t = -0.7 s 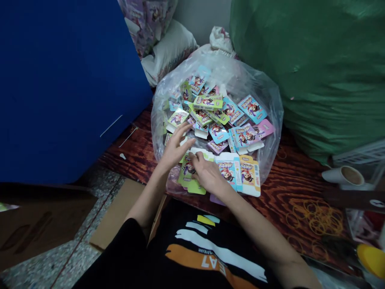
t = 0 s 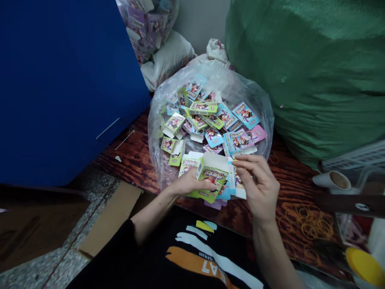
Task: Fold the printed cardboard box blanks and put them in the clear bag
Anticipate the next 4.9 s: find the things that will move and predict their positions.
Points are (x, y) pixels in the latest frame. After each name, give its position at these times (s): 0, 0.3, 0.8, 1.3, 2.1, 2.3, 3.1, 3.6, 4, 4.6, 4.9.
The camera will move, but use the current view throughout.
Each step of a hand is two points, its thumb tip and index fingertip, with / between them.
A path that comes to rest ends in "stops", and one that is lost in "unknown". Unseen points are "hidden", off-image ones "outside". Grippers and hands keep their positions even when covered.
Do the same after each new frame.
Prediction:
green printed box: (212, 178) (215, 183) (218, 182) (217, 191) (214, 187) (228, 110) (219, 108) stops
green printed box: (188, 165) (188, 165) (188, 165) (188, 165) (188, 165) (188, 165) (201, 188) (215, 183) (218, 182) (217, 189) (218, 191)
left hand: (220, 191)/(221, 183) (217, 173)/(221, 178) (213, 180)/(219, 169) (213, 186)/(216, 169) (208, 175)/(212, 161) (190, 158)/(187, 145) (210, 209)/(222, 198) (221, 177)/(221, 179) (214, 179)/(216, 165) (217, 185)/(215, 167) (217, 188)/(218, 167)
right hand: (233, 168)/(227, 170) (226, 169)/(221, 168) (229, 171)/(231, 160) (222, 174)/(225, 176) (228, 168)/(227, 165) (236, 142)/(240, 128) (213, 174)/(219, 182) (224, 170)/(219, 167) (227, 172)/(232, 172) (224, 175)/(225, 176) (224, 175)/(225, 178)

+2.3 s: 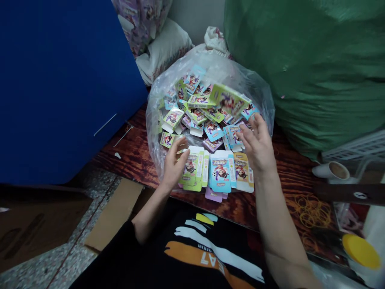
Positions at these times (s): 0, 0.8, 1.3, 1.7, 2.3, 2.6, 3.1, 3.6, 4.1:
green printed box: (229, 101) (220, 99) stops
green printed box: (193, 169) (204, 182) (216, 177) (220, 176) (219, 183) (220, 185) (220, 189) (219, 192) (218, 193)
left hand: (190, 152)/(188, 139) (212, 202)/(223, 191) (222, 170)/(222, 172) (216, 173)/(218, 159) (219, 178)/(216, 161) (218, 181)/(219, 160) (219, 183)/(221, 162) (220, 185)/(225, 169) (219, 181)/(223, 173)
right hand: (238, 134)/(242, 120) (215, 167)/(220, 175) (226, 163)/(220, 160) (229, 165)/(234, 165) (226, 168)/(227, 169) (226, 168)/(227, 171) (234, 175)/(229, 173) (232, 178)/(232, 181) (235, 177)/(230, 175)

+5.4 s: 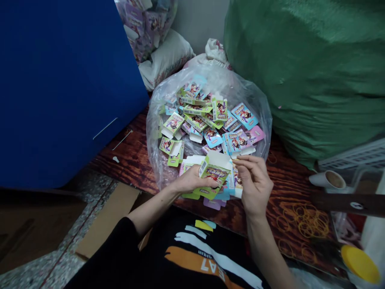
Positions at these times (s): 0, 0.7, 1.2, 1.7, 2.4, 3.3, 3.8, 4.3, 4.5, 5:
green printed box: (213, 177) (223, 184) (220, 185) (217, 189) (215, 200) (205, 138) stops
green printed box: (190, 170) (190, 170) (190, 170) (190, 170) (190, 170) (195, 179) (209, 178) (215, 181) (214, 182) (219, 178)
left hand: (222, 186)/(221, 181) (218, 182)/(218, 161) (217, 185)/(222, 169) (216, 186)/(214, 165) (216, 194)/(223, 180) (200, 159)/(200, 139) (217, 188)/(219, 178) (219, 174)/(221, 175) (218, 172)/(220, 174) (213, 177)/(220, 166)
right hand: (236, 165)/(229, 166) (237, 167)/(233, 169) (233, 172)/(231, 174) (227, 175)/(228, 178) (227, 190)/(223, 189) (203, 168)/(199, 167) (224, 168)/(220, 170) (227, 168)/(230, 161) (226, 169)/(224, 169) (231, 170)/(230, 171)

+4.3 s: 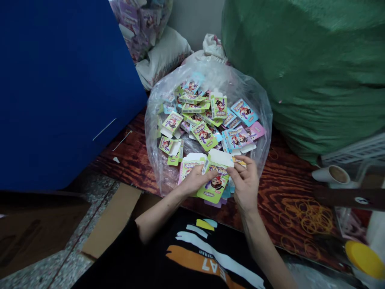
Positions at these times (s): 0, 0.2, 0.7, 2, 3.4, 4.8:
green printed box: (214, 180) (213, 180) (218, 177) (210, 192) (199, 92) (199, 92)
green printed box: (190, 169) (190, 169) (190, 169) (190, 169) (214, 175) (226, 175)
left hand: (218, 172)/(221, 173) (218, 170)/(220, 172) (212, 175)/(219, 164) (211, 184)/(222, 176) (222, 185)/(222, 178) (217, 178)/(227, 154)
right hand: (227, 166)/(230, 158) (225, 167)/(224, 167) (231, 168)/(230, 168) (222, 182)/(217, 179) (238, 160)/(231, 159) (239, 164)/(245, 167)

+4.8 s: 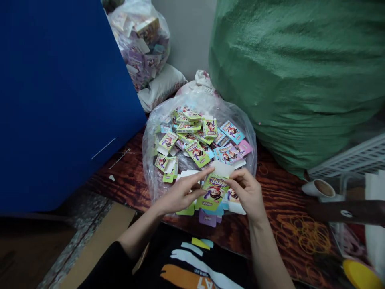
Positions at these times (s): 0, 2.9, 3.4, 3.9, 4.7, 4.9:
green printed box: (214, 189) (191, 187) (190, 181) (196, 132) (193, 113) (193, 113)
green printed box: (186, 204) (186, 204) (186, 204) (186, 204) (185, 192) (189, 198)
left hand: (206, 192)/(214, 170) (188, 176)/(192, 164) (186, 170)/(190, 158) (190, 127)/(187, 114) (189, 196)/(196, 175) (196, 207)/(207, 202)

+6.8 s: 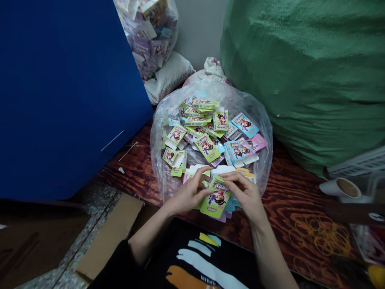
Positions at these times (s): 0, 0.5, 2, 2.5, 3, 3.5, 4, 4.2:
green printed box: (216, 197) (215, 200) (190, 121) stops
yellow printed box blanks: (247, 176) (247, 176) (247, 188) (247, 189) (264, 191) (256, 179) (231, 172) (231, 173)
right hand: (224, 181)/(223, 182) (227, 187)/(223, 187) (238, 185)/(249, 173) (238, 180)/(245, 172) (269, 181)/(278, 177) (268, 183)/(273, 181) (242, 180)/(238, 185) (243, 181)/(243, 187)

